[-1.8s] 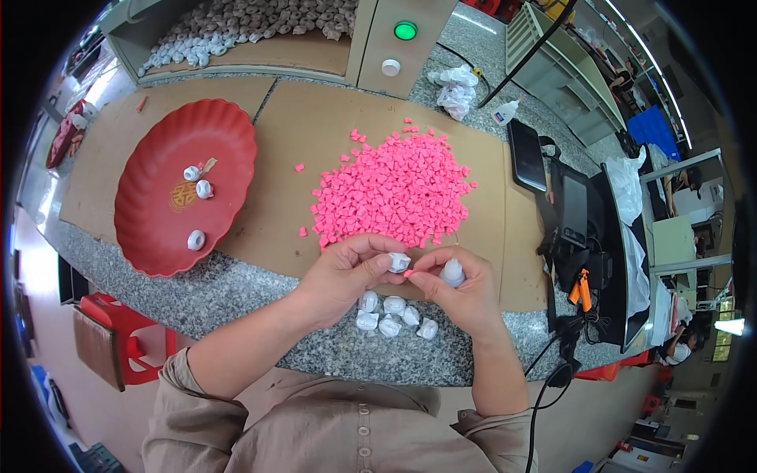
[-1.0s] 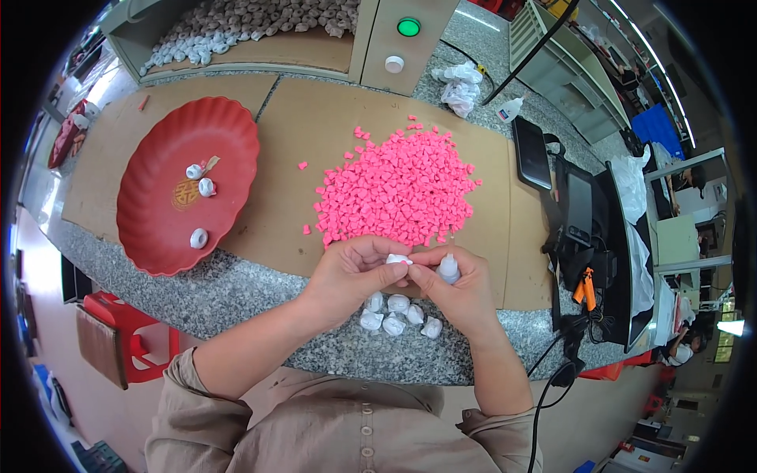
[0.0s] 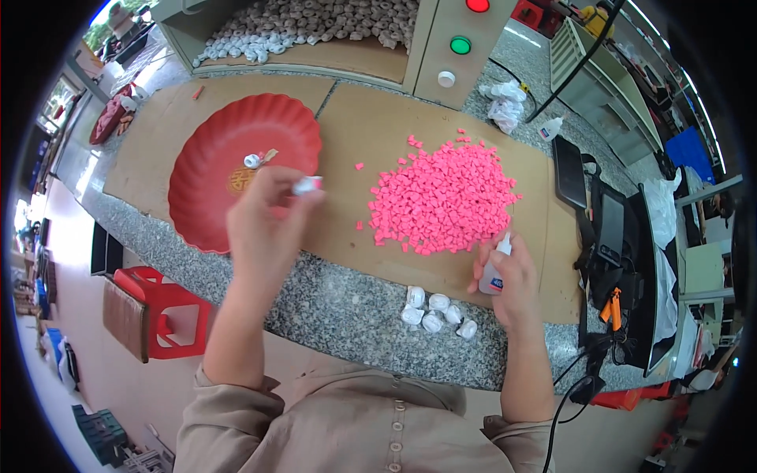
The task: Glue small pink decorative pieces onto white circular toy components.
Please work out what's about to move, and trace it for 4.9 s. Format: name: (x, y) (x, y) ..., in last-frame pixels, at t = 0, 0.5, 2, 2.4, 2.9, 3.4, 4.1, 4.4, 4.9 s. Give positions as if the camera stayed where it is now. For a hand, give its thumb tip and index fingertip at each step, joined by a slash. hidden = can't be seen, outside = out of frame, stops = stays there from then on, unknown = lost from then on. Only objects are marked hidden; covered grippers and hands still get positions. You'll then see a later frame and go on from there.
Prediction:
small glue bottle: (496, 267) (494, 257) (508, 269) (500, 284) (504, 286) (507, 281) (510, 281) (523, 266) (524, 258)
white round toy component: (307, 186) (275, 204) stops
white round toy component: (415, 297) (415, 297) (436, 259) (435, 258) (436, 258) (437, 260) (436, 261) (436, 259) (430, 254)
small pink decorative piece: (317, 183) (262, 198) hidden hidden hidden hidden hidden hidden hidden
left hand: (314, 193)/(301, 179) (416, 290)/(407, 280) (424, 254)/(438, 248) (423, 253)/(435, 246) (423, 252)/(435, 245) (426, 253)/(438, 249) (425, 254)/(438, 250) (424, 252)/(437, 247) (416, 248)/(430, 239)
right hand: (494, 246)/(493, 242) (497, 247)/(495, 231) (504, 273)/(518, 251) (484, 285)/(511, 263) (483, 291)/(515, 269) (496, 283)/(518, 261) (498, 282)/(517, 263) (520, 268)/(531, 251) (496, 259)/(503, 243)

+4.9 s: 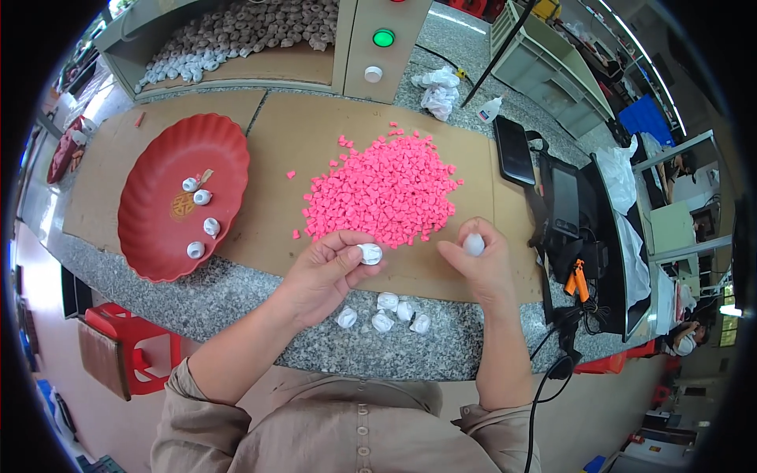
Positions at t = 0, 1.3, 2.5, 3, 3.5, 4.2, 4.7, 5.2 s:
small glue bottle: (474, 245) (432, 263) (394, 251) (421, 260) (443, 254) (458, 245) (488, 235) (483, 251)
white round toy component: (370, 253) (388, 256) (362, 252) (376, 262) (262, 196) (185, 236) stops
white round toy component: (345, 318) (345, 318) (345, 318) (345, 318) (345, 318) (350, 282) (406, 257) (405, 256)
left hand: (357, 249)/(371, 239) (379, 260)/(387, 250) (357, 252)/(359, 242) (378, 260)/(381, 256) (268, 199)/(258, 180) (348, 295)/(345, 273) (395, 251)/(405, 236) (392, 256)/(403, 242)
right hand: (445, 249)/(451, 232) (397, 265)/(401, 265) (372, 259)/(373, 254) (390, 266)/(392, 260) (422, 245)/(422, 239) (474, 233)/(462, 224) (493, 228)/(490, 219) (486, 246)/(491, 232)

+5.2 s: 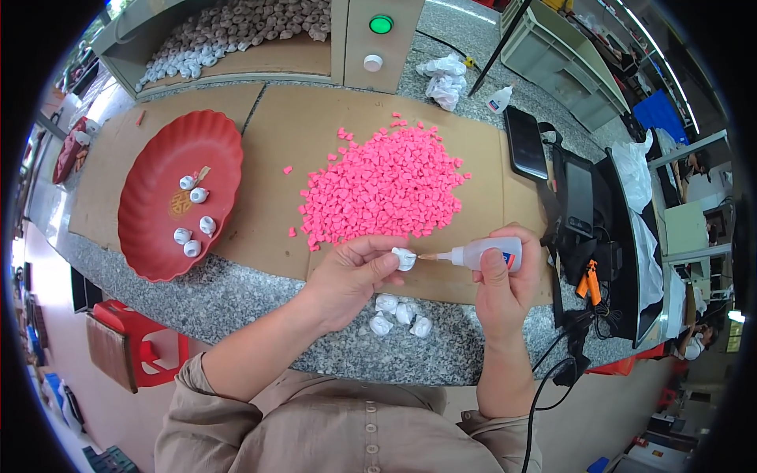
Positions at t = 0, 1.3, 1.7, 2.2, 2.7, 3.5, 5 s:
small glue bottle: (488, 254) (478, 273) (478, 281) (486, 271) (481, 269) (515, 221) (459, 258)
white round toy component: (403, 258) (402, 256) (402, 254) (402, 256) (404, 257) (398, 258) (386, 249)
right hand: (492, 249)/(498, 233) (466, 272)/(491, 252) (451, 285)/(486, 261) (474, 268)/(496, 251) (470, 266)/(491, 248) (507, 224)/(512, 211) (427, 252)/(429, 240)

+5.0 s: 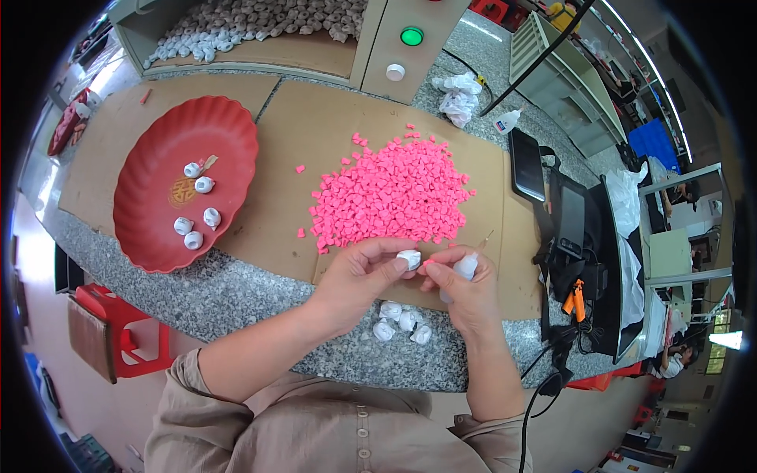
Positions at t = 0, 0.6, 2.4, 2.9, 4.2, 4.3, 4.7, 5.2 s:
small glue bottle: (462, 271) (448, 272) (458, 246) (473, 238) (502, 269) (504, 269) (501, 267) (498, 272)
white round toy component: (409, 259) (406, 262) (181, 202) stops
white round toy component: (390, 311) (390, 311) (390, 311) (392, 278) (418, 260) stops
small pink decorative piece: (426, 264) (411, 267) (189, 205) hidden hidden hidden hidden hidden
left hand: (404, 262)/(415, 245) (401, 269)/(413, 250) (291, 241)/(291, 231) (396, 289)/(400, 275) (404, 250)/(422, 241) stops
right hand: (433, 263)/(435, 252) (419, 269)/(423, 260) (469, 236)/(455, 224) (482, 238)/(476, 226) (509, 269)/(512, 253) (508, 268)/(512, 253) (506, 265)/(510, 251) (499, 270)/(507, 255)

